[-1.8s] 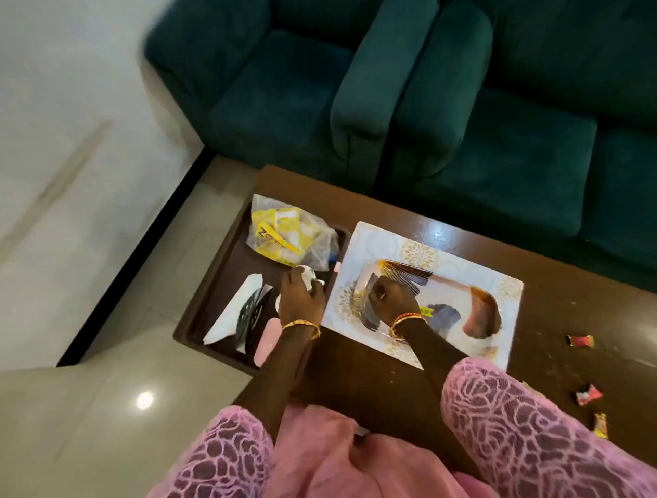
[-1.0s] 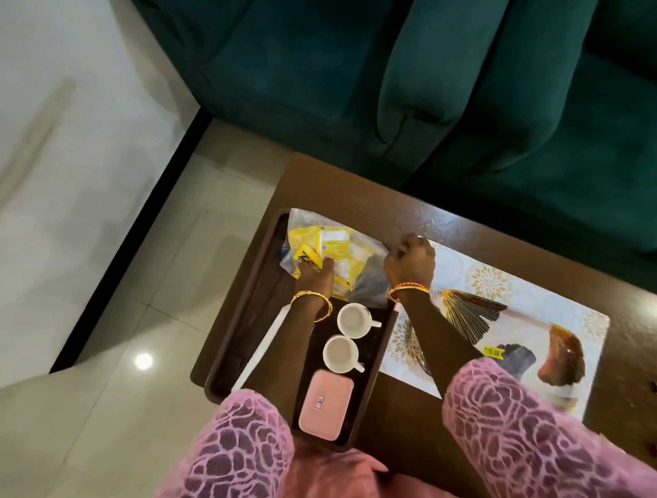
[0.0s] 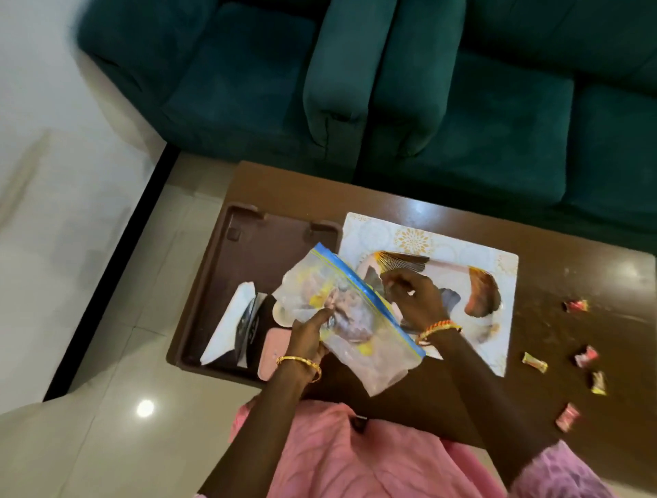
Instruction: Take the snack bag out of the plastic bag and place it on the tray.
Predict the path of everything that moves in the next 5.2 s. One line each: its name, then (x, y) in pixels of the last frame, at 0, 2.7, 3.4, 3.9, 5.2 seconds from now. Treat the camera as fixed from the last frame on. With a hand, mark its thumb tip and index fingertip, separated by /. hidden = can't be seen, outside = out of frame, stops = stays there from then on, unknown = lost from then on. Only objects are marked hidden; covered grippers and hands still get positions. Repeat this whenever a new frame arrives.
clear zip bag with blue seal: (347, 318) (462, 422) (462, 417) (467, 411) (509, 336)
yellow ZOFF snack packet: hidden (414, 365) (506, 340) (489, 310) (480, 280)
yellow ZOFF snack packet: hidden (417, 413) (434, 397) (436, 393) (465, 341)
left hand: (333, 313)/(332, 303) (385, 403)/(383, 410) (380, 388)/(386, 393) (383, 383)/(385, 386) (445, 334)/(431, 341)
right hand: (393, 286)/(383, 284) (427, 379)/(424, 370) (518, 362)/(534, 357) (520, 321)/(508, 308) (492, 280)/(496, 284)

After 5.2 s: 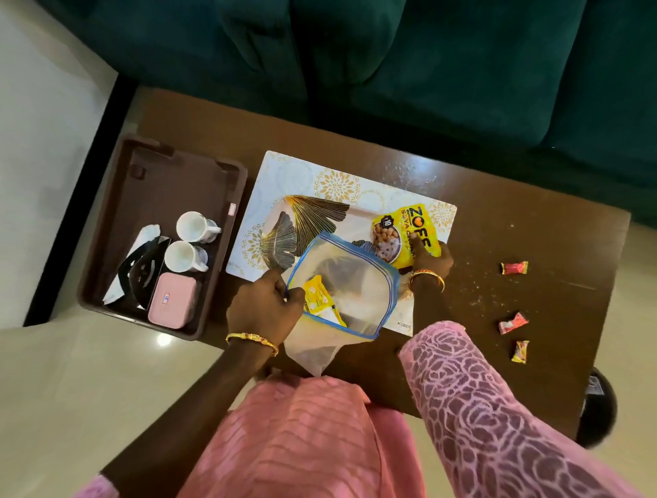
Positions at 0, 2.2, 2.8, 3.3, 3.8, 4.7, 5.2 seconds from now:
clear zip bag with blue seal: (339, 298) (241, 370) (228, 342) (227, 349) (237, 339) (272, 324) (275, 318)
yellow ZOFF snack packet: (320, 300) (230, 359) (246, 402) (283, 380) (325, 355) (383, 293) (380, 284)
left hand: (296, 290)/(281, 298) (196, 383)/(191, 381) (192, 365)/(191, 363) (180, 353)/(180, 355) (187, 340)/(185, 341) (230, 331)/(222, 345) (233, 328)/(223, 341)
right hand: (411, 235)/(421, 240) (256, 341)/(268, 347) (281, 390)/(275, 379) unknown

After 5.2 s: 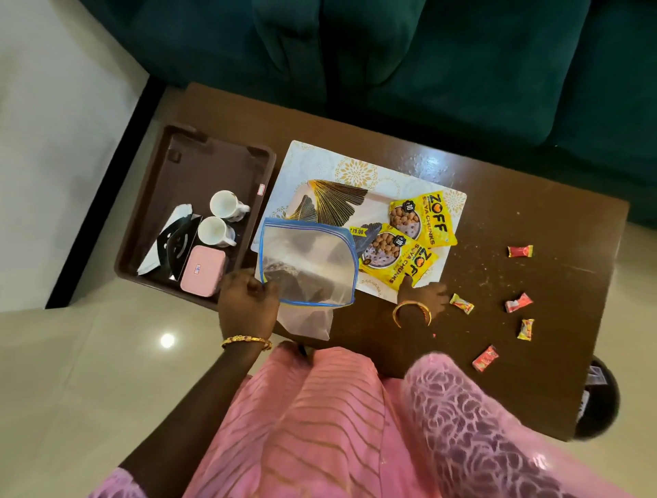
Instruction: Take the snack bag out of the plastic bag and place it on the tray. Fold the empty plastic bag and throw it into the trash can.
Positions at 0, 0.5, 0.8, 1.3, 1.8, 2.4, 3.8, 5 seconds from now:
clear zip bag with blue seal: (306, 275) (295, 256) (279, 258) (256, 257) (316, 252) (311, 271) (323, 287) (416, 311)
left hand: (269, 282)/(260, 292) (251, 263)/(250, 281) (218, 252)/(224, 260) (176, 241)/(185, 253) (244, 268)/(259, 266) (248, 273)/(240, 227) (277, 309)/(289, 301) (388, 322)/(404, 293)
right hand: (402, 279)/(434, 289) (306, 307)/(330, 277) (301, 293)/(318, 274) (310, 279)/(307, 285) (364, 268)/(359, 271) (342, 301)/(367, 270) (323, 317)/(337, 285) (455, 355)/(442, 316)

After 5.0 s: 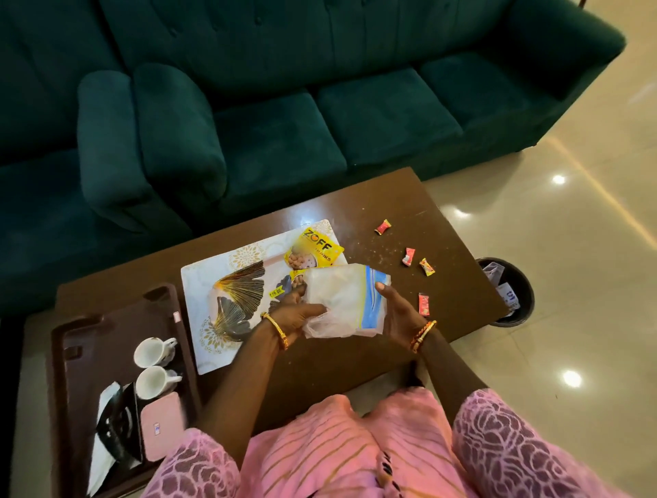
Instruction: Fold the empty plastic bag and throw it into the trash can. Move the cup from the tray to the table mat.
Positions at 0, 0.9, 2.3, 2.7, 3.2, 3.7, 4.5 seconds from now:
clear zip bag with blue seal: (345, 301) (483, 261) (500, 284) (494, 284) (494, 284) hidden hidden
left hand: (326, 313)/(324, 291) (491, 230)/(475, 247) (497, 281)/(494, 268) (462, 277)/(455, 255) (314, 332)/(297, 306) (223, 364)/(198, 353) (164, 373)/(181, 371)
right hand: (366, 288)/(354, 284) (531, 244)/(523, 251) (521, 278)/(525, 279) (500, 277)/(513, 269) (353, 318)/(363, 295) (253, 345)/(252, 317) (157, 339)/(164, 339)

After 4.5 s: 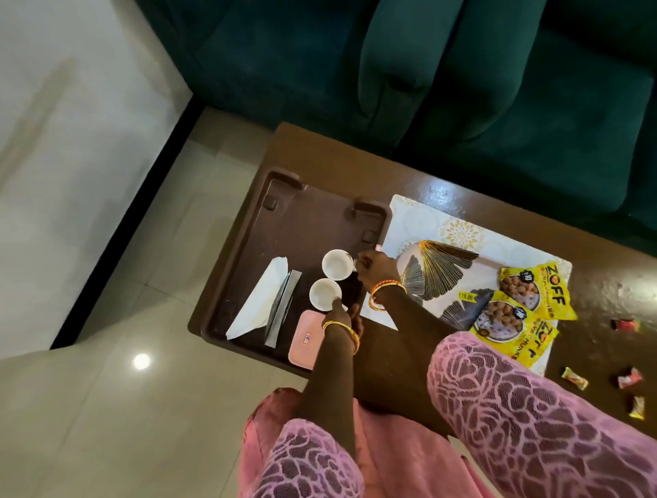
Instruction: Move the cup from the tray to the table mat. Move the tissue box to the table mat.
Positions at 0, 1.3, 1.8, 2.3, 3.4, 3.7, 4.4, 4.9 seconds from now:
small white cup: (338, 265) (474, 317) (485, 321) (505, 324) (504, 282) (504, 281) (498, 281) (498, 281)
small white cup: (325, 295) (432, 332) (452, 332) (475, 336) (485, 326) (487, 323) stops
left hand: (340, 297)/(353, 305) (422, 342)/(436, 358) (440, 339)/(452, 358) (459, 337)/(455, 356) unknown
right hand: (357, 263)/(357, 264) (458, 328)/(465, 333) (479, 331)/(483, 337) (490, 327)/(489, 312) (517, 287)/(513, 285) (516, 286)/(513, 287) (456, 301)/(460, 307) (294, 307)/(297, 293)

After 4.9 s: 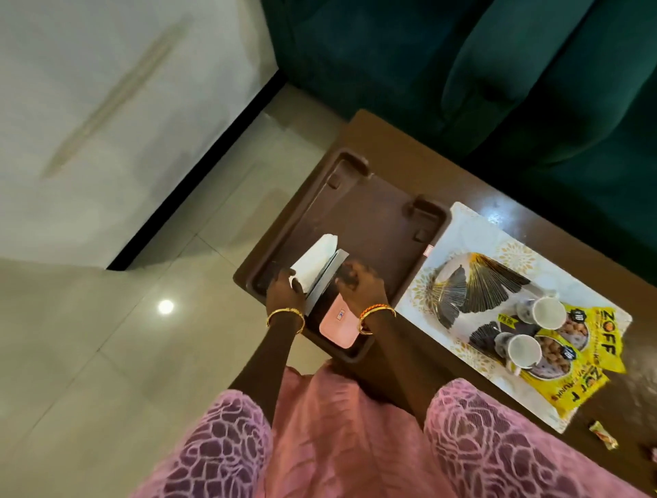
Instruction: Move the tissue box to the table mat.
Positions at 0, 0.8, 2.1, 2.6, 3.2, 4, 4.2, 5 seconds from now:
white paper tissues: (313, 262) (298, 255) (324, 280) (324, 285) (326, 280) (460, 287) (478, 279) (507, 278)
black tissue holder: (326, 281) (322, 282) hidden (325, 289) (325, 278) (461, 293) (479, 284) (507, 282)
left hand: (293, 280)/(291, 273) (285, 266)/(279, 262) (316, 312)/(300, 299) (307, 317)/(298, 301) (315, 295)/(307, 284) (431, 289)/(431, 270) (467, 282)/(474, 263) (503, 274)/(505, 264)
right hand: (339, 281)/(343, 269) (324, 259)/(338, 255) (324, 286)/(318, 282) (346, 281)/(329, 258) (338, 272)/(325, 261) (494, 306)/(495, 285) (505, 300)/(508, 278) (531, 291)/(536, 278)

